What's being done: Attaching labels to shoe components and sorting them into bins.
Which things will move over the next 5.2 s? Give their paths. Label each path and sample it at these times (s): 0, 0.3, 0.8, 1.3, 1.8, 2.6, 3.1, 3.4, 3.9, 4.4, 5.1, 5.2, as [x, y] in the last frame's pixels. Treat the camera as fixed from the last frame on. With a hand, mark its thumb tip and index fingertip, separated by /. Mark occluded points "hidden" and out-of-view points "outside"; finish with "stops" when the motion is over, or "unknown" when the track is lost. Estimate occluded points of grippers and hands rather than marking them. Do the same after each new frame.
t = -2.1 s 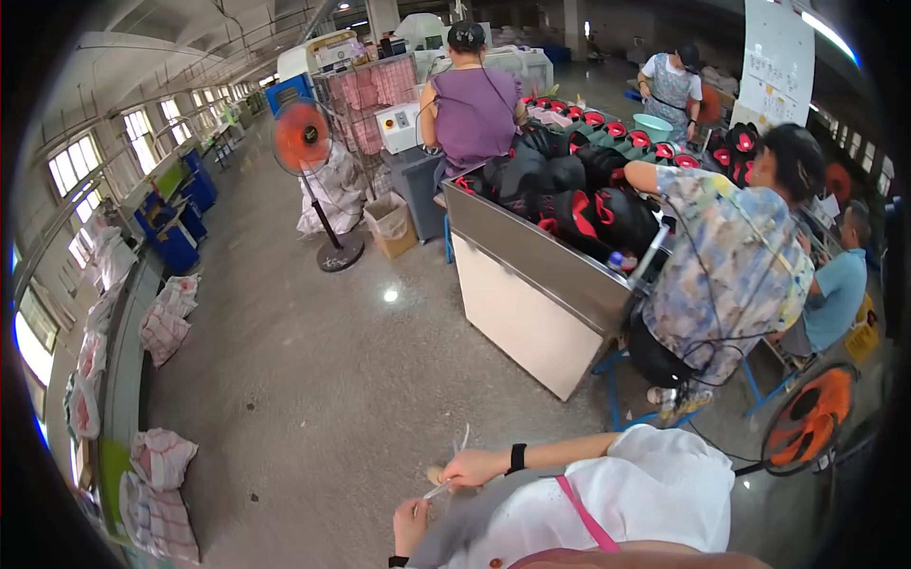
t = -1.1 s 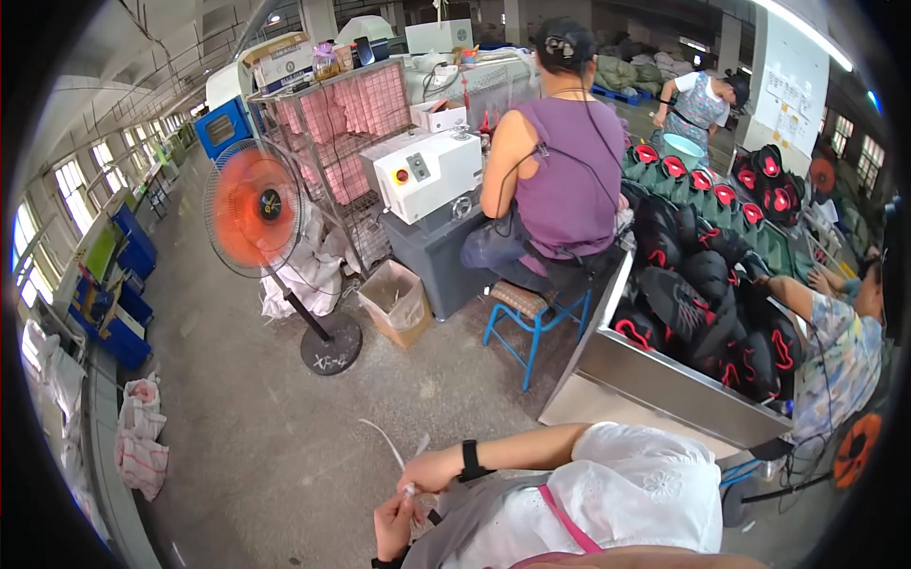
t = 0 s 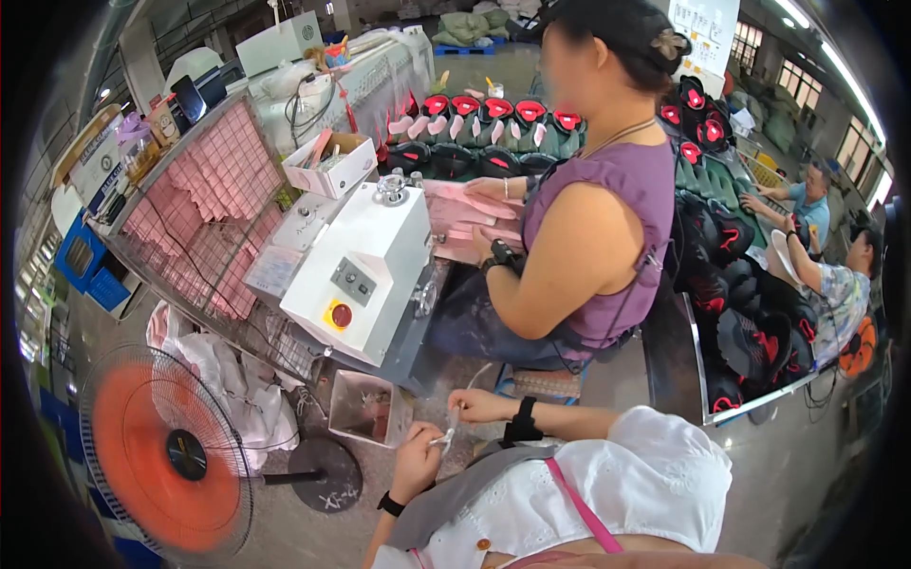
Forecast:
white shoelace: [448, 432] [415, 431] [426, 416] [407, 413] [402, 403] [398, 415] [407, 401] [427, 399] [423, 366] hidden hidden hidden
left hand: [437, 444]/[444, 430] [413, 423]/[426, 422] [420, 424]/[421, 431] [395, 418]/[401, 425] [386, 409]/[399, 415] [394, 422]/[399, 416] [408, 405]/[411, 411] [437, 405]/[439, 404] [381, 329]/[385, 330] [235, 166]/[230, 168] [182, 105]/[176, 94] [183, 105]/[178, 92]
right hand: [459, 417]/[451, 412] [419, 439]/[409, 435] [448, 417]/[435, 403] [419, 412]/[406, 392] [414, 403]/[417, 411] [401, 421]/[401, 414] [410, 396]/[408, 402] [425, 383]/[416, 381] [439, 370]/[430, 366] [429, 358]/[422, 350] [434, 349]/[432, 343] [429, 350]/[427, 344]

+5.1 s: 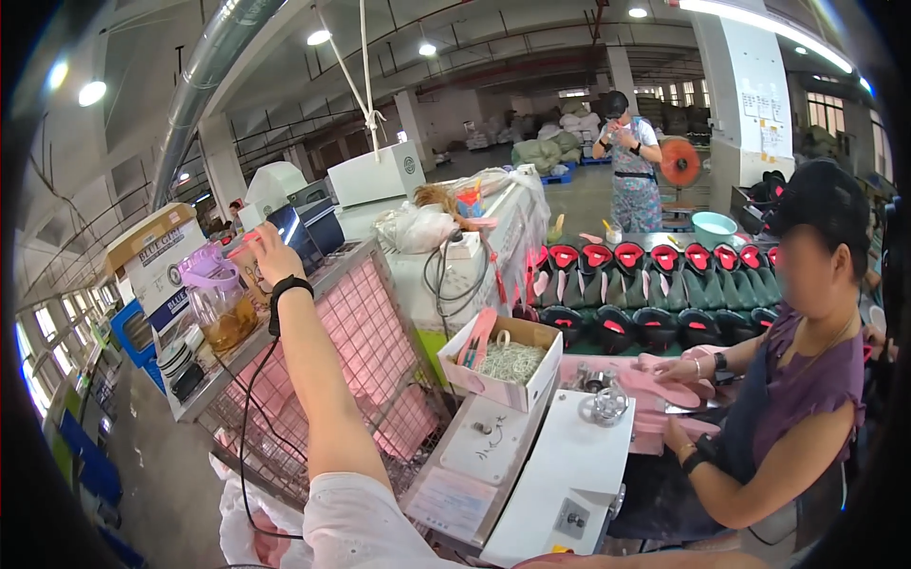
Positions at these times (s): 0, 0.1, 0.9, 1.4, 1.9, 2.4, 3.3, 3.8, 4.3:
white shoelace: hidden hidden [627, 538] [595, 540] [646, 552] [638, 563] outside outside outside
straw in red wrapper: [239, 249] [240, 250] [571, 426] [561, 465] [637, 481] [629, 484] [633, 489] [652, 518] [661, 530]
milk tea cup with red lid: [253, 276] [253, 276] [253, 276] [253, 276] hidden hidden [280, 256] [522, 498] [526, 499]
left hand: [278, 247]/[268, 229] [280, 248]/[271, 227] [530, 491]/[557, 457] [512, 539]/[549, 522] [262, 254]/[231, 229] [250, 229]/[237, 211] [271, 216]/[221, 197] [512, 499]/[470, 462] [525, 502]/[473, 480]
right hand: [619, 549]/[614, 543] [615, 551]/[610, 545] [640, 484]/[580, 493] [585, 502]/[579, 509] [647, 516]/[640, 529] [640, 526]/[637, 538] [642, 529]/[636, 539] [663, 548]/[657, 553] [679, 561]/[671, 562]

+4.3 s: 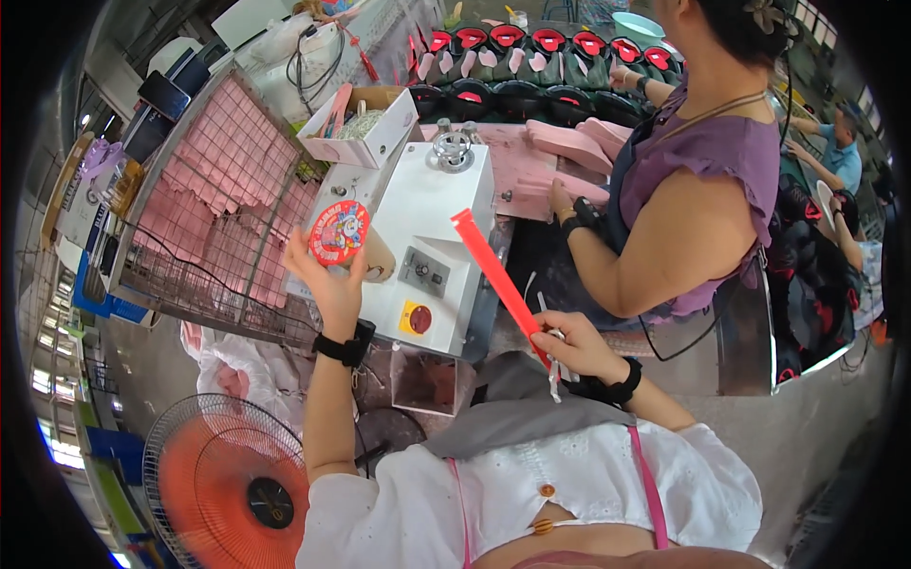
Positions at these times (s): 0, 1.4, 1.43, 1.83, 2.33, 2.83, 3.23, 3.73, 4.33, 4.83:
white shoelace: [555, 370] [530, 365] [530, 367] [530, 383] [530, 344] [557, 322] [533, 345] [538, 363] [483, 256] [450, 281]
straw in red wrapper: [503, 287] [475, 285] [471, 287] [476, 324] [480, 324] [455, 315] [400, 336] [398, 339] [428, 345] [374, 405]
milk tea cup with red lid: [352, 243] [328, 258] stops
left hand: [358, 249]/[296, 228] [364, 300]/[307, 278] [390, 313]/[340, 281] [437, 278]/[456, 271] [485, 309]/[497, 309] [405, 353]/[382, 329] [338, 363]/[324, 349] [324, 355]/[320, 338] [412, 325]/[424, 325] [437, 353]/[431, 345]
right hand: [537, 337]/[532, 337] [513, 330]/[507, 327] [510, 331]/[505, 328] [512, 358]/[510, 355] [505, 286]/[496, 265] [548, 251]/[541, 259] [520, 289]/[517, 295] [513, 327]/[511, 322] [470, 320]/[453, 304] [455, 344]/[451, 337]

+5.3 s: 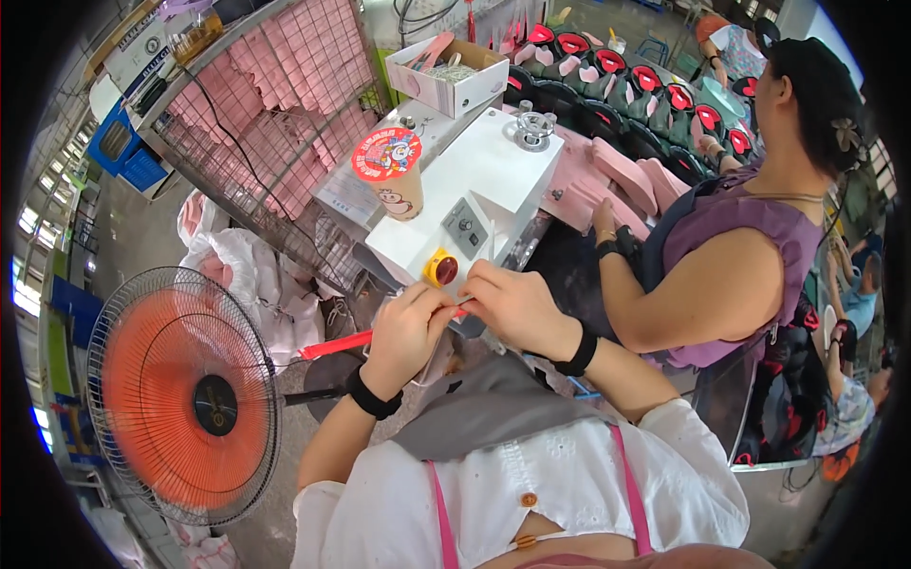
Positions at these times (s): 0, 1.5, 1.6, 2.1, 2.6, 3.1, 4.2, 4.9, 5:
white shoelace: hidden [485, 356] [487, 354] [496, 365] [494, 344] [485, 356] [469, 151] [460, 135] [446, 193]
straw in red wrapper: [364, 339] [416, 291] [412, 288] [468, 278] [493, 272] [479, 280] [443, 44] outside [418, 88]
left hand: [450, 310]/[449, 303] [386, 259]/[402, 238] [381, 257]/[397, 238] [382, 232]/[404, 225] [441, 244]/[464, 244] [443, 241]/[468, 245] [400, 209]/[352, 173] [416, 190]/[382, 152] [418, 189]/[385, 151]
right hand: [472, 306]/[476, 299] [472, 306]/[457, 308] [474, 307]/[459, 305] [492, 318]/[493, 259] [512, 295]/[508, 287] [502, 304]/[501, 296] [414, 82]/[420, 81] [401, 51]/[397, 54] [409, 120]/[409, 117]

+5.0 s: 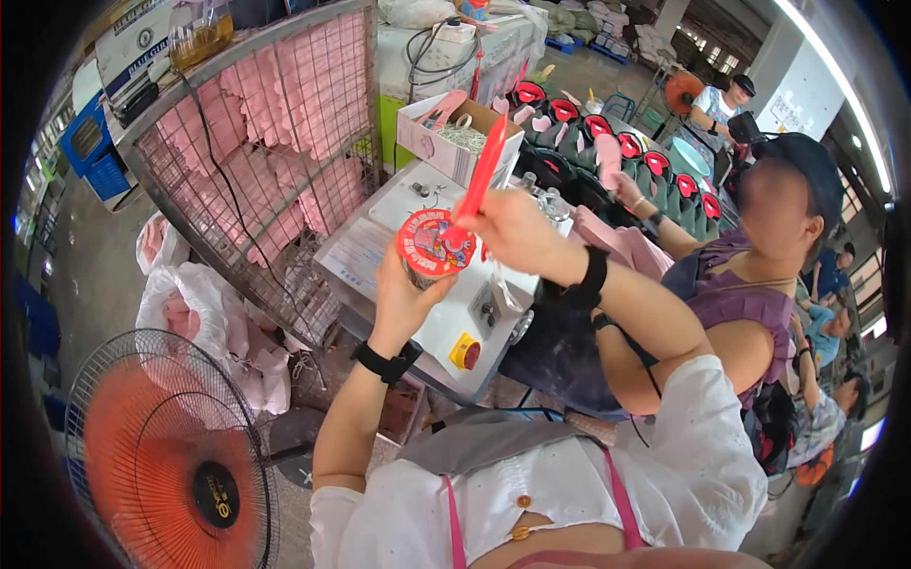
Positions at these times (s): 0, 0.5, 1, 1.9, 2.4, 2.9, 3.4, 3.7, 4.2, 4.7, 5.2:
white shoelace: [505, 296] [523, 224] [538, 223] [529, 206] [520, 204] [512, 183] [515, 176] [525, 181] [525, 183] [525, 180] [521, 198]
straw in red wrapper: [481, 178] [486, 180] [477, 180] [475, 169] [468, 166] [468, 154] [476, 158] [477, 163] [472, 171] [469, 171] [464, 184]
left hand: [453, 278]/[418, 233] [452, 280]/[412, 228] [457, 276]/[405, 223] [436, 279]/[392, 233] [444, 277]/[388, 227] [457, 206]/[447, 173] [482, 135]/[471, 114] [481, 128]/[468, 107] [477, 134]/[470, 111] [475, 135]/[469, 116] [472, 157]/[467, 141]
right hand: [469, 213]/[465, 207] [474, 192]/[472, 142] [478, 132]/[476, 124] [476, 135]/[486, 127] [463, 109]/[457, 107] [475, 69]/[472, 70] [472, 64]/[469, 57] [477, 73]/[483, 74] [482, 80]/[485, 79] [476, 83]/[476, 88] [474, 113]/[465, 110]

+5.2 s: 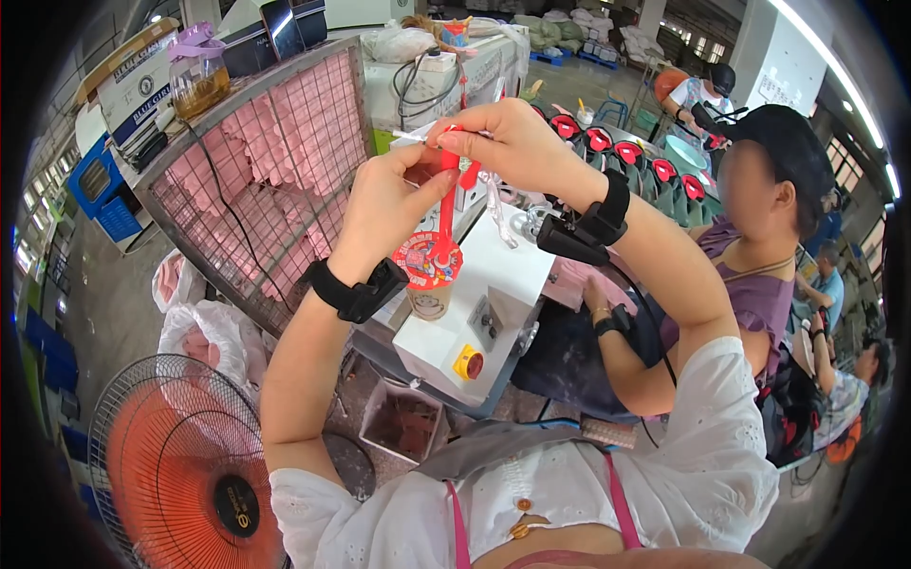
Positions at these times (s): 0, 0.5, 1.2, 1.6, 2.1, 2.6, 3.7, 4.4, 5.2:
white shoelace: [498, 211] [496, 205] [494, 211] [522, 223] [498, 223] [498, 286] [480, 250] [483, 248] [491, 255]
left hand: [451, 178]/[447, 164] [448, 187]/[443, 173] [451, 161]/[446, 145] [452, 153]/[445, 140] [453, 157]/[445, 146] [451, 156]/[447, 144] [456, 154]/[453, 142] [463, 164]/[457, 154] [454, 184]/[454, 174]
right hand: [447, 139]/[441, 137] [454, 137]/[453, 129] [449, 134]/[458, 131] [446, 137]/[461, 133] [452, 175]/[454, 151] [455, 267]/[445, 244] [433, 242]/[437, 243] [436, 225]/[430, 228] [445, 230]/[448, 240]

